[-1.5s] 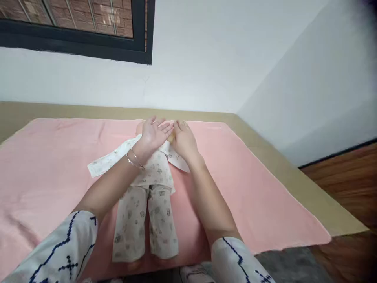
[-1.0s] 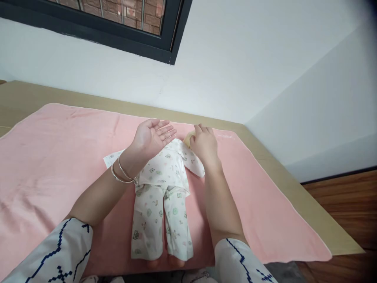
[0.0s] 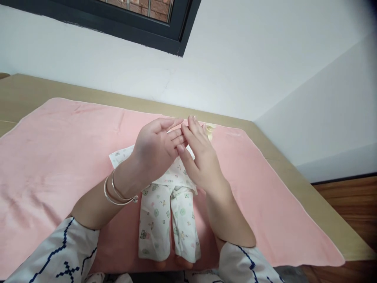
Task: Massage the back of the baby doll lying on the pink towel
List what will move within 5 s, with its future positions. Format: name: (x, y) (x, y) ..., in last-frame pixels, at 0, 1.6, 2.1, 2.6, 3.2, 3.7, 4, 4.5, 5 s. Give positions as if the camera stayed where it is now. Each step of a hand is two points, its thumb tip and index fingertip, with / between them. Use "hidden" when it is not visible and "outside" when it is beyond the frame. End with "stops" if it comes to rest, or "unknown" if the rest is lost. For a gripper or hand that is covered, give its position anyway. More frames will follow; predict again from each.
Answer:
left hand: (176, 120)/(188, 115) (169, 126)/(183, 110) (210, 158)/(216, 142) (205, 146)/(196, 118) (210, 153)/(203, 118) (235, 209)/(227, 156) unknown

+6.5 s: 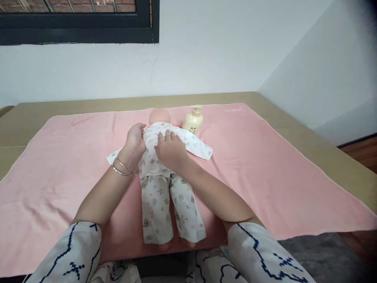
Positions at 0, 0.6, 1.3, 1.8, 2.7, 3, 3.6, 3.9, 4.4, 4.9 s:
left hand: (145, 125)/(145, 123) (154, 132)/(156, 128) (153, 134)/(155, 129) (146, 135)/(152, 133) (150, 135)/(154, 133) stops
right hand: (157, 145)/(160, 132) (160, 133)/(163, 124) (158, 134)/(160, 125) (153, 149)/(149, 137) (159, 141)/(162, 130) (156, 142)/(153, 132) (158, 139)/(152, 133) (162, 135)/(166, 126) (157, 139)/(157, 132) (159, 136)/(161, 128)

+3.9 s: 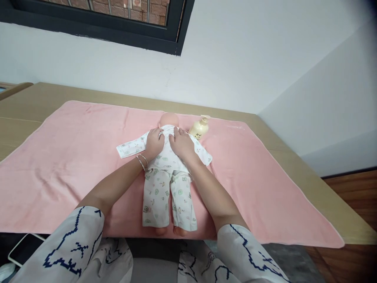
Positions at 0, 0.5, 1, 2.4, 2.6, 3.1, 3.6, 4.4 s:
left hand: (160, 135)/(165, 132) (160, 135)/(165, 132) (161, 135)/(165, 131) (166, 135)/(166, 129) (169, 138)/(170, 135) (166, 136)/(165, 130) stops
right hand: (171, 135)/(176, 128) (167, 138)/(167, 131) (169, 135)/(171, 128) (171, 138)/(173, 135) (172, 134)/(171, 134) (172, 137)/(172, 138) (171, 136)/(172, 128) (171, 139)/(172, 131)

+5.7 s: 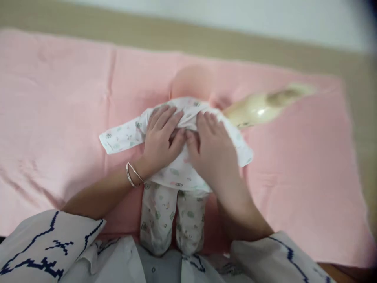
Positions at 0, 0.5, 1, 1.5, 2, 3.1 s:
baby doll in white patterned pajamas: (177, 177) (178, 179) (178, 181) (173, 174) (170, 170) (168, 160)

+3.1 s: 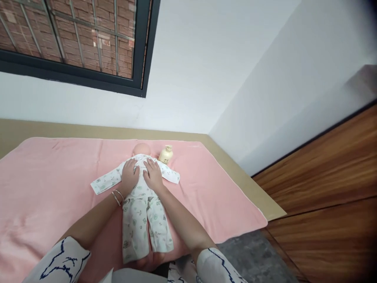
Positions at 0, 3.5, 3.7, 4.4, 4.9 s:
baby doll in white patterned pajamas: (142, 196) (128, 213) (128, 213) (141, 198) (141, 197)
left hand: (138, 166)/(139, 161) (170, 225)/(178, 200) (160, 201)/(166, 186) (141, 168)/(143, 161) (139, 170)/(135, 160)
right hand: (144, 171)/(143, 162) (166, 247)/(159, 211) unknown

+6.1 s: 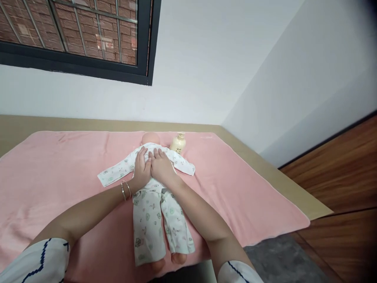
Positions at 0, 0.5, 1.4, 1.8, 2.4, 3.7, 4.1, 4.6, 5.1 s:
left hand: (150, 158)/(147, 148) (153, 159)/(152, 147) (153, 156)/(153, 152) (152, 157)/(150, 148) (152, 157)/(148, 147) (152, 159)/(155, 157) (152, 158)/(151, 149) stops
right hand: (152, 159)/(151, 151) (155, 155)/(153, 149) (156, 154)/(156, 146) (157, 154)/(158, 155) (157, 156)/(156, 154) (157, 153)/(156, 146) (158, 158)/(157, 159) (157, 154)/(157, 146) (156, 158)/(157, 155)

